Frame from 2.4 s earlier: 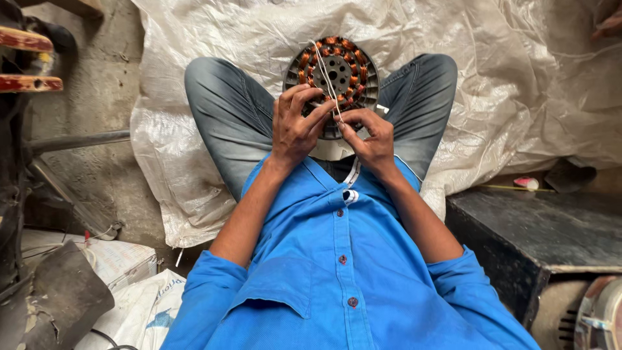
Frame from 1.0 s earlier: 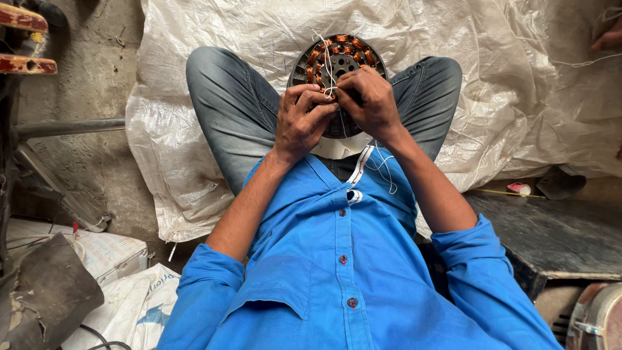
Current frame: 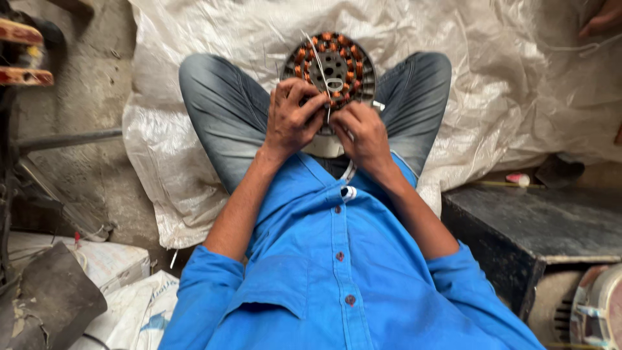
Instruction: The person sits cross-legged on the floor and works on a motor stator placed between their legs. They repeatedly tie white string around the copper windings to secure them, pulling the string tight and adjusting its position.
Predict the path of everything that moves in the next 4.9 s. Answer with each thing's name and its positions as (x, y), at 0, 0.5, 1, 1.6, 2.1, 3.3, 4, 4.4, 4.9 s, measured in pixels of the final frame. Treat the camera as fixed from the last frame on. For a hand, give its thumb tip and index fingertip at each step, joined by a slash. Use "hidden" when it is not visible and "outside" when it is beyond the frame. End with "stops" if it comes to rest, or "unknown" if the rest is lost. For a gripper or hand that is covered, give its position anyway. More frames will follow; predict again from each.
white string: (328, 102) (359, 164) (339, 146) (336, 156) (333, 156) (371, 179) (363, 184) stops
left hand: (325, 114)/(327, 100) (321, 113)/(323, 100) (320, 112)/(324, 100) (317, 110)/(327, 100) (313, 109)/(324, 101) (329, 170)/(332, 157) (329, 147)/(332, 139) (329, 137)/(330, 130) (332, 131)/(334, 125)
right hand: (331, 131)/(334, 126) (353, 134)/(367, 125) (328, 147)/(334, 142) (341, 159)/(338, 166) (335, 169)/(332, 172) (462, 95)/(462, 94) (361, 138)/(361, 134) (354, 131)/(356, 124) (351, 121)/(353, 116)

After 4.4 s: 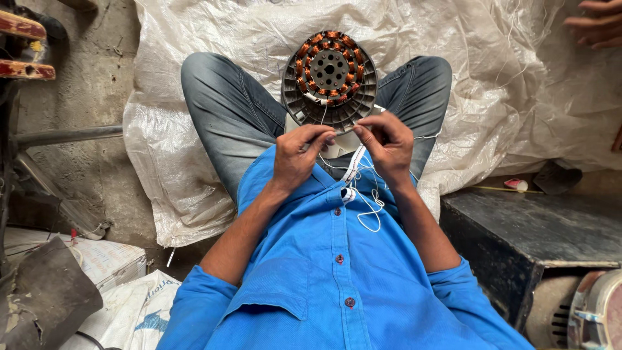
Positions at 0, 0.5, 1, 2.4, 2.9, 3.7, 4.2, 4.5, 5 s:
white string: (362, 180) (364, 179) (360, 181) (363, 183) (364, 185) (366, 185) (366, 183) (366, 183) (350, 171)
left hand: (331, 135)/(332, 128) (333, 129)/(336, 123) (327, 122)/(327, 116) (327, 119)/(326, 111) (330, 118)/(332, 109) (322, 114)/(329, 105) (322, 112)/(325, 105) (325, 116)/(331, 108) (339, 151)/(336, 141)
right hand: (355, 129)/(358, 123) (353, 120)/(355, 114) (347, 88)/(351, 86) (339, 83)/(343, 83) (336, 88)/(338, 84) (330, 93)/(331, 84) (331, 80)/(339, 82) (329, 79)/(337, 81) (330, 154)/(331, 133)

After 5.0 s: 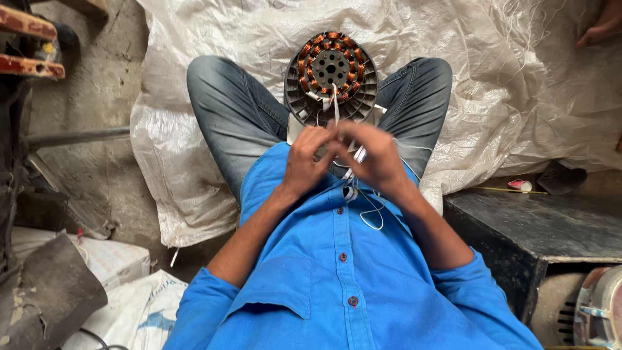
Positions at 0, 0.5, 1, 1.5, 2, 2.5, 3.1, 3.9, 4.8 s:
white string: (352, 167) (312, 157) (315, 171) (356, 167) (365, 162) (366, 161) (364, 157) (361, 163) (345, 171)
left hand: (340, 147)/(337, 137) (345, 142)/(347, 136) (319, 132)/(322, 126) (310, 89)/(319, 83) (290, 95)/(307, 93) (296, 108)/(316, 103) (294, 112)/(314, 104) (299, 119)/(320, 117) (305, 125)/(325, 124)
right hand: (332, 150)/(332, 129) (312, 200)/(308, 177) (333, 128)/(330, 117) (359, 113)/(356, 108) (448, 118)/(445, 116) (493, 101)/(525, 95) (471, 109)/(469, 107) (376, 111)/(380, 109) (364, 115)/(370, 111)

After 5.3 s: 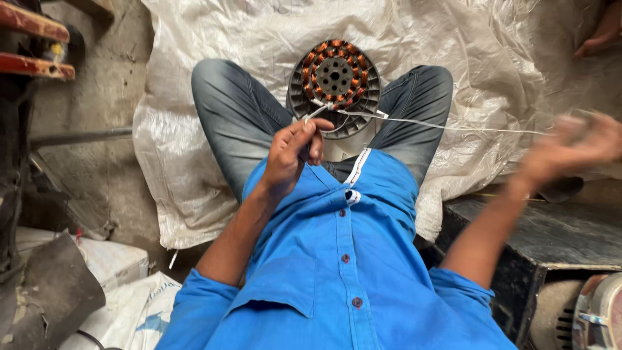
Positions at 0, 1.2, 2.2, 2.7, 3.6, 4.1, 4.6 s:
white string: (408, 122) (374, 153) (396, 120) (376, 110) (377, 106) stops
left hand: (310, 122)/(331, 125) (321, 120)/(337, 109) (328, 90)/(349, 89) (332, 84)/(353, 82) (332, 111)/(339, 101) (332, 110)/(334, 102) (325, 114)/(336, 102)
right hand: (531, 114)/(544, 109) (487, 240)/(471, 236) (433, 103)/(434, 103) (379, 111)/(382, 99) (348, 114)/(348, 109) (345, 117)/(345, 111) (345, 119)/(344, 113)

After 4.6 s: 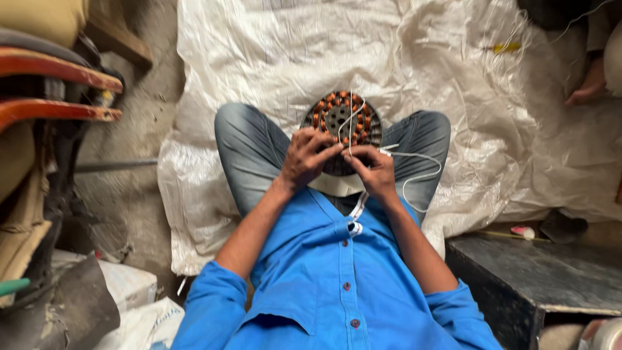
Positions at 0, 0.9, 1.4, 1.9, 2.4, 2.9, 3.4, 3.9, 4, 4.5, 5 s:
motor stator with copper windings: (341, 119) (340, 125) (339, 128) (341, 125) (334, 130) (334, 118) stops
white string: (381, 150) (381, 156) (374, 156) (377, 152) (373, 158) (370, 149) (377, 144) (387, 147) (388, 148) (397, 151) (342, 189)
right hand: (348, 159)/(347, 153) (348, 163)/(346, 159) (344, 163)/(342, 157) (345, 162)/(344, 155) (344, 167)/(343, 161) (341, 161)/(341, 155) (344, 153)/(343, 146) (338, 136)/(339, 131) (339, 136)/(339, 130) (350, 146)/(357, 133) (357, 208)/(350, 202)

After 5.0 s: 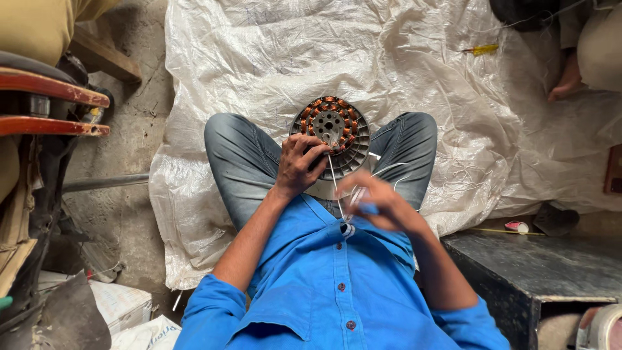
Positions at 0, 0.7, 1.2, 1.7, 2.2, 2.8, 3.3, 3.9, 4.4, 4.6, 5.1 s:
white string: (340, 194) (361, 202) (332, 173) (332, 178) (334, 176) (352, 179) (382, 218) (378, 213) (383, 212) (371, 212) (361, 203)
left hand: (327, 159)/(327, 148) (326, 159)/(325, 148) (326, 159)/(328, 149) (328, 160)/(325, 151) (328, 160)/(326, 152) (333, 156)/(333, 145) (348, 191)/(350, 185) (323, 191)/(322, 188) (347, 170)/(346, 156) (352, 174)/(350, 162) (329, 167)/(328, 162)
right hand: (356, 212)/(348, 207) (338, 161)/(345, 153) (332, 178)/(334, 175) (334, 185)/(332, 188) (334, 185)/(335, 196) (355, 191)/(357, 192) (375, 195)/(375, 194) (441, 163)/(444, 159) (399, 158)/(396, 153) (358, 168)/(361, 163) (346, 172)/(348, 166)

